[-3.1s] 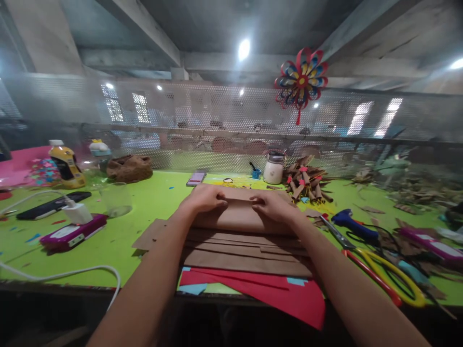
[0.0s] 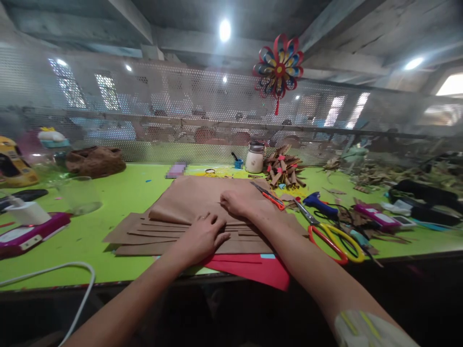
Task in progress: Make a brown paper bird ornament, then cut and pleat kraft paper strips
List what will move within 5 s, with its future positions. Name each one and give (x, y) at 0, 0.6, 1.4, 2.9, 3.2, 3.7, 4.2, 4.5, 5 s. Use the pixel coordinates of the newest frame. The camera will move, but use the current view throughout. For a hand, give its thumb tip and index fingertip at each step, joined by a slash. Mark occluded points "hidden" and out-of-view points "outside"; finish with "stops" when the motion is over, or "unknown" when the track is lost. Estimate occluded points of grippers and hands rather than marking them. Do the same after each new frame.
folded brown kraft paper sheet: (210, 198) (210, 198) (214, 201) (222, 200) (223, 200) (215, 204) stops
left hand: (230, 235)/(226, 228) (229, 237)/(226, 229) (226, 234)/(225, 228) (222, 230)/(226, 222) (222, 231)/(225, 224) (222, 247)/(220, 228) (186, 253)/(175, 231) (157, 249)/(154, 235) (194, 214)/(194, 206)
right hand: (222, 203)/(223, 205) (222, 203)/(223, 204) (228, 240)/(226, 229) (253, 239)/(253, 223) (250, 236)/(254, 226) (230, 239)/(225, 223) stops

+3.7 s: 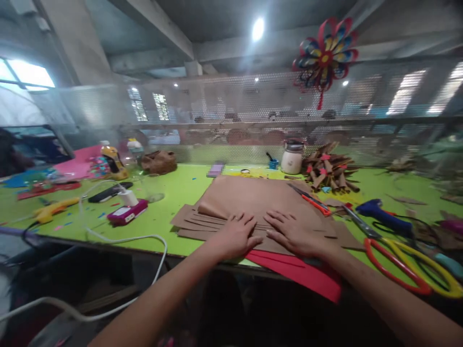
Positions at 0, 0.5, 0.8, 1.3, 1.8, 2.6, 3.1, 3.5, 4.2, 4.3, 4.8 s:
red-handled cutting blade: (311, 200) (311, 200) (311, 200) (311, 200) (310, 196) (334, 192) (349, 188) (340, 190) (346, 225) stops
folded brown kraft paper sheet: (255, 200) (253, 201) (253, 201) (254, 200) (244, 195) (245, 194) (246, 195) stops
left hand: (263, 239)/(259, 223) (231, 239)/(220, 220) (207, 232)/(203, 220) (237, 206)/(236, 200) (266, 207)/(266, 205) (265, 203)/(263, 202) (265, 205)/(264, 202) (265, 205)/(264, 202) (268, 205)/(271, 204) (268, 206)/(271, 205) (275, 215)/(273, 207)
right hand: (270, 234)/(263, 218) (269, 235)/(264, 219) (269, 235)/(264, 219) (269, 235)/(264, 218) (300, 188)/(302, 191) (332, 200)/(331, 199) (360, 195)/(354, 187) (352, 193)/(348, 186) (352, 234)/(340, 220) (352, 235)/(339, 220) (352, 234)/(337, 222)

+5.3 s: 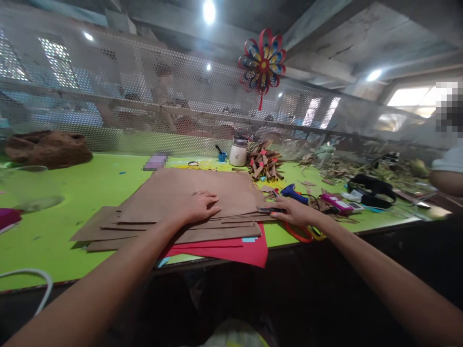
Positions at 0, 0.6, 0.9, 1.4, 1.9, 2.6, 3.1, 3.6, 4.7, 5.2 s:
red-handled cutting blade: (271, 210) (265, 208) (264, 213) (254, 213) (246, 216) (237, 217) (249, 212) (240, 216) (218, 226) (205, 229)
left hand: (220, 209)/(219, 200) (221, 209)/(219, 200) (221, 209)/(219, 200) (221, 209)/(220, 201) (221, 209)/(220, 201) (221, 208)/(220, 201) (230, 207)/(221, 205) unknown
right hand: (274, 215)/(264, 208) (265, 215)/(263, 210) (267, 219)/(268, 215) (257, 217)/(260, 215) (251, 220)/(254, 218) (242, 222)/(245, 219) (254, 217)/(256, 214) (245, 220)/(245, 216) (225, 230)/(228, 227) (212, 234)/(216, 232)

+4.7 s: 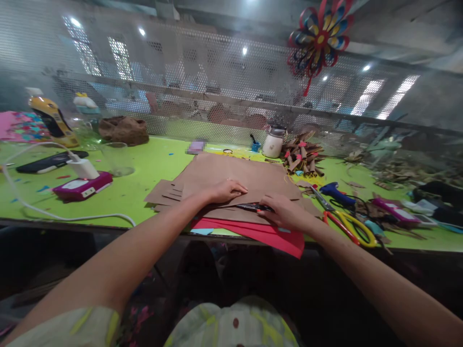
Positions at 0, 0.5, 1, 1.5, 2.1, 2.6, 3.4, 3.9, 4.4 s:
red-handled cutting blade: (255, 207) (244, 208) (232, 209) (232, 209) (217, 210) (210, 212) (263, 218) (273, 155) (263, 163)
right hand: (260, 212)/(262, 211) (248, 214)/(251, 213) (236, 214)/(236, 212) (236, 217)/(237, 212) (219, 216)/(222, 213) (211, 218)/(215, 213) (270, 223)/(270, 218) (277, 159)/(279, 159) (258, 183)/(259, 181)

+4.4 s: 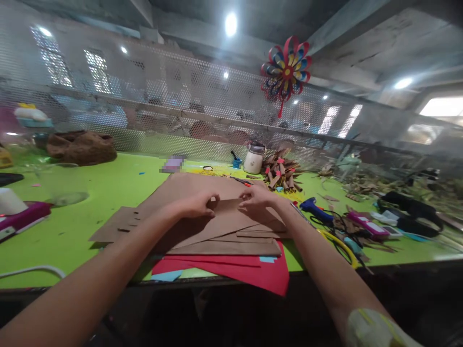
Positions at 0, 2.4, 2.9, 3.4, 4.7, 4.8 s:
folded brown kraft paper sheet: (213, 211) (216, 204) (210, 204) (214, 209) (234, 278) (222, 318)
stack of brown kraft paper sheets: (246, 230) (246, 230) (246, 230) (246, 230) (246, 230) (209, 207)
right hand: (241, 206)/(241, 202) (256, 185)/(257, 185) (259, 178)/(264, 173) (235, 199)/(235, 200) (237, 207)/(235, 203) (234, 226)/(225, 210)

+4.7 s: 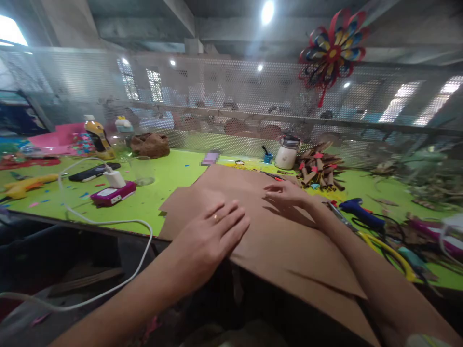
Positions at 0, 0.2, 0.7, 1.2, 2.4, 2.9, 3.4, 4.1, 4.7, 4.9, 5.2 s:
folded brown kraft paper sheet: (260, 246) (250, 274) (248, 271) (238, 244) (232, 211) (236, 207) (238, 207) (240, 207) (237, 207) stops
stack of brown kraft paper sheets: (239, 183) (240, 192) (236, 191) (237, 177) (244, 177) (248, 175) (255, 180) (251, 179) (249, 183) (247, 182) (243, 187)
left hand: (231, 239)/(252, 223) (210, 277)/(238, 255) (205, 273)/(233, 252) (207, 244)/(232, 223) (207, 208)/(222, 208) (219, 192)/(230, 197) unknown
right hand: (266, 196)/(264, 193) (263, 213)/(254, 198) (264, 216)/(253, 210) (265, 200)/(259, 195) (269, 194)/(264, 194) (272, 195)/(267, 197) (271, 196)/(265, 199) (270, 197)/(267, 201) (268, 202)/(265, 207) (267, 202)/(262, 206) (267, 209)/(262, 212)

